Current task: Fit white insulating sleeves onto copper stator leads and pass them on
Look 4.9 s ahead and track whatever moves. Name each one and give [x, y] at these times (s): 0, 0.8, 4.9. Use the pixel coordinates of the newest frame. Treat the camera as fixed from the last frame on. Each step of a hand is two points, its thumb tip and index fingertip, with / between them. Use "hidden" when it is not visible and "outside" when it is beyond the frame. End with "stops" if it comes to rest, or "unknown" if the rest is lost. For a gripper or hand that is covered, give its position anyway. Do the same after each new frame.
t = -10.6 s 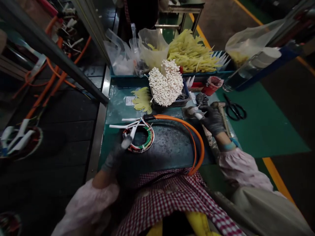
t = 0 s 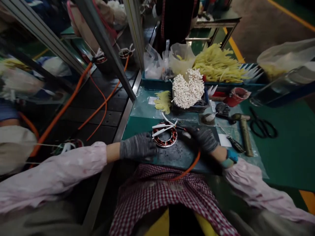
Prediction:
left hand: [152, 158]/[155, 152] [161, 148]/[164, 148] unknown
right hand: [182, 132]/[181, 126] [184, 137]/[184, 128] [189, 129]/[183, 131]

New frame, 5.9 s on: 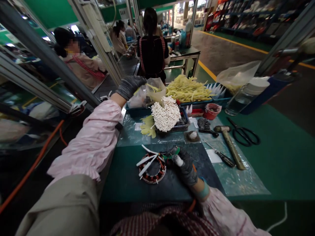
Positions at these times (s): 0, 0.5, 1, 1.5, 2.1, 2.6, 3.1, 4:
copper stator with white sleeves and orange cable: [153, 168] [153, 168] [153, 169] [153, 167] [155, 169] [153, 161] [154, 165] [151, 168]
bunch of curved yellow strips: hidden [147, 143] [163, 146] [164, 143] stops
single curved yellow strip: hidden hidden hidden hidden [169, 161] [175, 164] [172, 161] hidden
left hand: [141, 81]/[144, 80] [132, 142]/[142, 140] [156, 142]/[161, 137] [153, 139]/[159, 139] [153, 159]/[153, 160] [165, 172]/[166, 172] [159, 166]/[163, 163] [153, 164]/[150, 156]
right hand: [171, 154]/[169, 154] [169, 158]/[167, 157] [170, 157]/[168, 156] [170, 157]/[169, 157] [170, 153]/[166, 150] [172, 154]/[167, 152] [168, 162]/[166, 157] [152, 182]/[147, 177]

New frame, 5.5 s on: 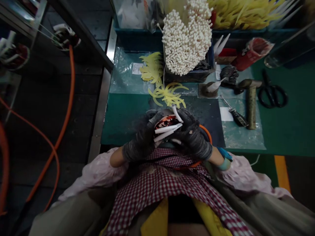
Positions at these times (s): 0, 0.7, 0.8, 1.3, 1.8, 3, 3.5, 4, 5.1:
copper stator with white sleeves and orange cable: [166, 127] [168, 127] [168, 126] [164, 126] [166, 126] [165, 126] [165, 126] [164, 127] [175, 122]
left hand: [164, 137]/[163, 115] [162, 137]/[161, 112] [162, 136]/[161, 112] [167, 136]/[160, 113] [170, 135]/[161, 114] [171, 136]/[155, 114] [171, 139]/[156, 115] [171, 136]/[156, 115] [169, 131]/[167, 110]
right hand: [166, 138]/[165, 120] [169, 136]/[169, 129] [169, 137]/[168, 128] [172, 138]/[170, 126] unknown

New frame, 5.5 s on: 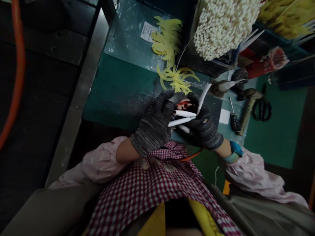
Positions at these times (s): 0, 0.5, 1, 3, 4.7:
copper stator with white sleeves and orange cable: [184, 111] [165, 112] [152, 105] [152, 103] [150, 100]
left hand: [170, 121]/[183, 96] [163, 119]/[167, 93] [146, 121]/[160, 120] [158, 119]/[159, 110] [157, 117]/[160, 112]
right hand: [175, 127]/[176, 111] [165, 123]/[165, 103] [175, 104]/[171, 100] [164, 125]/[159, 118] [162, 87]/[156, 86]

